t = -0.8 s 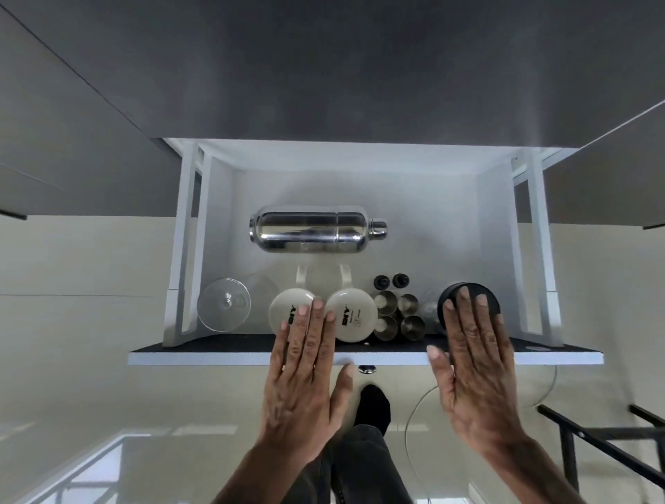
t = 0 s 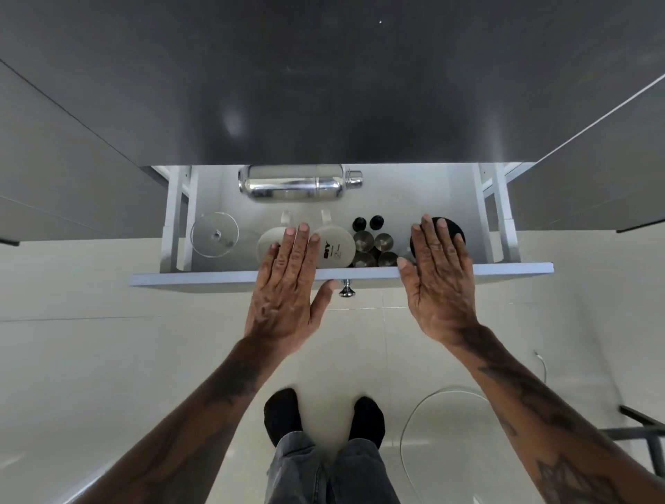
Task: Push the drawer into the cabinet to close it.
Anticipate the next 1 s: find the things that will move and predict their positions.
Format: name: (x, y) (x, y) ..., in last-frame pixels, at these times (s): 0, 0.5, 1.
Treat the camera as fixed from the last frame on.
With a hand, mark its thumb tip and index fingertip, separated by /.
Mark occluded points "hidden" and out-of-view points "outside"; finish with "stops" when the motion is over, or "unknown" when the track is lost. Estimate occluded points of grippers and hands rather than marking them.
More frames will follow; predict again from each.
gray drawer with white interior and metal knob: (346, 275) (344, 209) (341, 186)
left hand: (330, 283)/(310, 238) (324, 254)/(320, 234) (316, 224)/(308, 176)
right hand: (405, 256)/(419, 227) (371, 247)/(374, 229) (364, 207)/(372, 174)

